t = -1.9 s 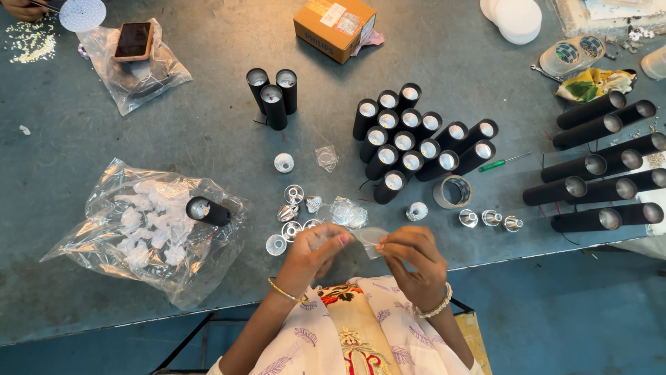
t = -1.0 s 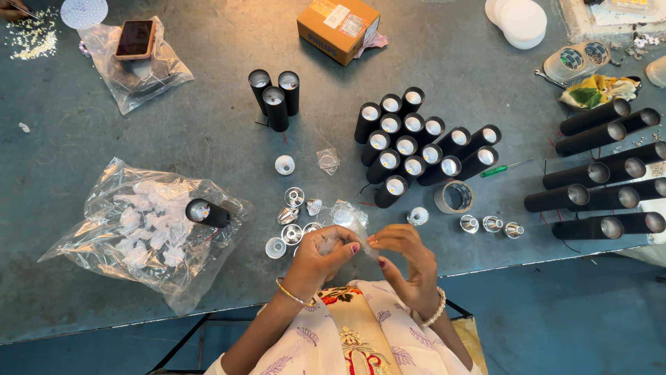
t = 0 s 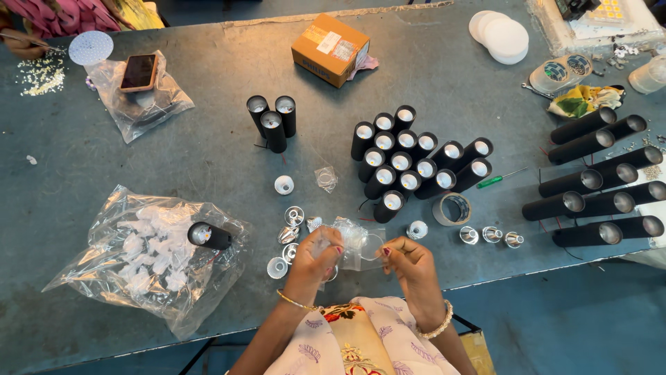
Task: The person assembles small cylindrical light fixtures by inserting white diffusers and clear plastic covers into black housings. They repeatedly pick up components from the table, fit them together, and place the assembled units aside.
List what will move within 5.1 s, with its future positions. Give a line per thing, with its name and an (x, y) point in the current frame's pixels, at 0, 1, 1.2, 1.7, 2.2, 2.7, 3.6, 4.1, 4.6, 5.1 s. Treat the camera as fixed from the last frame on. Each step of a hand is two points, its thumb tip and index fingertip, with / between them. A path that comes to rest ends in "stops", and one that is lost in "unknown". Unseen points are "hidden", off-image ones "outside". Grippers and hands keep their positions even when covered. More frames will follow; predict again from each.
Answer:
clear round plastic cover: (371, 246) (417, 215) (415, 214) (410, 217) (415, 214) (417, 213) (417, 214) (401, 218) (334, 234) (314, 241)
small white reflector cup: (416, 229) (416, 229) (416, 229) (410, 217) (416, 214) (417, 214) (418, 215) (402, 221) (334, 236) (314, 243)
small clear plastic wrapper: (322, 245) (388, 219) (390, 216) (391, 214) (399, 215) (405, 218) (400, 213) (382, 242) (315, 262) (297, 268)
left hand: (339, 247)/(338, 245) (400, 219)/(403, 221) (403, 215)/(402, 215) (402, 216)/(401, 215) (410, 215)/(406, 211) (413, 217)/(411, 214) (412, 216)/(410, 211) (400, 214)/(401, 215) (324, 247)/(327, 227) (298, 251)/(308, 235)
right hand: (389, 251)/(383, 252) (420, 223)/(423, 217) (419, 225)/(421, 219) (418, 219)/(420, 217) (421, 217)/(425, 213) (424, 217)/(425, 209) (425, 214)/(426, 210) (416, 222)/(406, 215) (346, 230)/(338, 221) (329, 235)/(321, 226)

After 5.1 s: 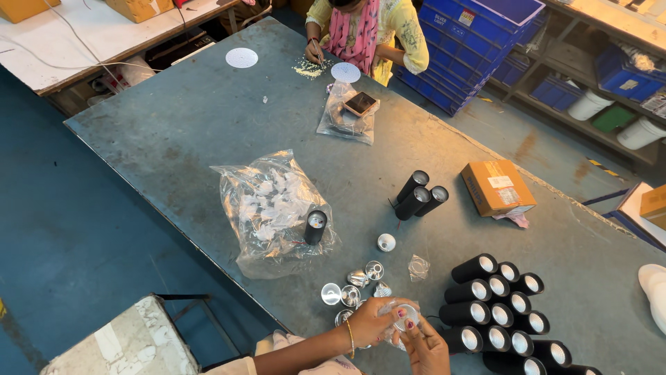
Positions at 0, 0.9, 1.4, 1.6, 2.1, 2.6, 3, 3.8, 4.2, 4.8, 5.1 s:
clear round plastic cover: (405, 317) (403, 334) (395, 333) (396, 331) (393, 335) (394, 322) (398, 327) (399, 324) (408, 307) (414, 329) (423, 328)
small white reflector cup: (405, 318) (402, 336) (394, 336) (395, 333) (393, 336) (394, 325) (397, 329) (397, 328) (410, 307) (418, 328) (428, 327)
small clear plastic wrapper: (388, 322) (390, 333) (387, 337) (383, 328) (381, 332) (381, 323) (384, 327) (387, 327) (392, 305) (401, 321) (407, 321)
left hand: (403, 310)/(415, 308) (398, 334)/(416, 335) (397, 332)/(409, 331) (397, 331)/(410, 327) (394, 332)/(408, 328) (392, 316)/(402, 313) (396, 323)/(404, 314) (398, 318)/(405, 312) (406, 309)/(416, 292) (407, 328)/(427, 318) (416, 327)/(431, 312)
right hand: (411, 325)/(408, 312) (406, 341)/(404, 324) (400, 338)/(397, 326) (405, 332)/(399, 322) (403, 335)/(396, 319) (405, 323)/(396, 309) (402, 328)/(397, 311) (403, 324)/(394, 310) (415, 312)/(402, 302) (413, 334)/(407, 312) (421, 332)/(412, 318)

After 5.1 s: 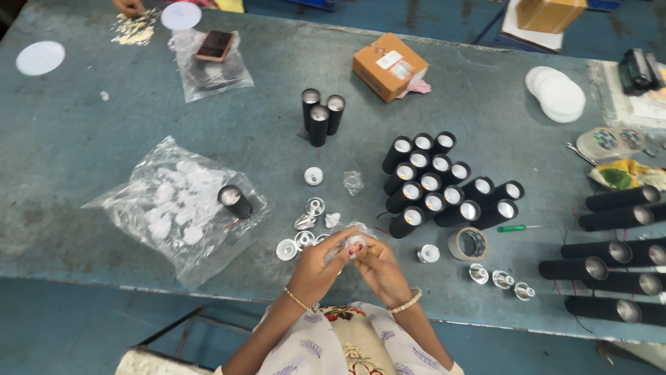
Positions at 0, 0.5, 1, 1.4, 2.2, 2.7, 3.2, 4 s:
clear round plastic cover: (355, 246) (347, 265) (358, 256) (359, 269) (412, 246) hidden hidden hidden
small white reflector cup: (355, 247) (353, 267) (364, 257) (365, 270) (420, 244) (497, 251) (491, 242) (506, 241)
small clear plastic wrapper: (336, 251) (332, 249) (329, 247) (340, 260) (398, 243) (390, 238) (350, 239) (354, 239)
left hand: (346, 252)/(354, 230) (358, 246)/(365, 240) (343, 246)/(354, 241) (352, 260)/(362, 256) (404, 239)/(411, 232) (408, 233)/(397, 253) (359, 240)/(353, 241) (354, 237)/(343, 224)
right hand: (357, 249)/(345, 241) (355, 272)/(345, 256) (380, 261)/(369, 244) (366, 271)/(363, 253) (418, 250)/(409, 236) (481, 253)/(492, 248) (483, 249)/(488, 235) (469, 261)/(474, 246)

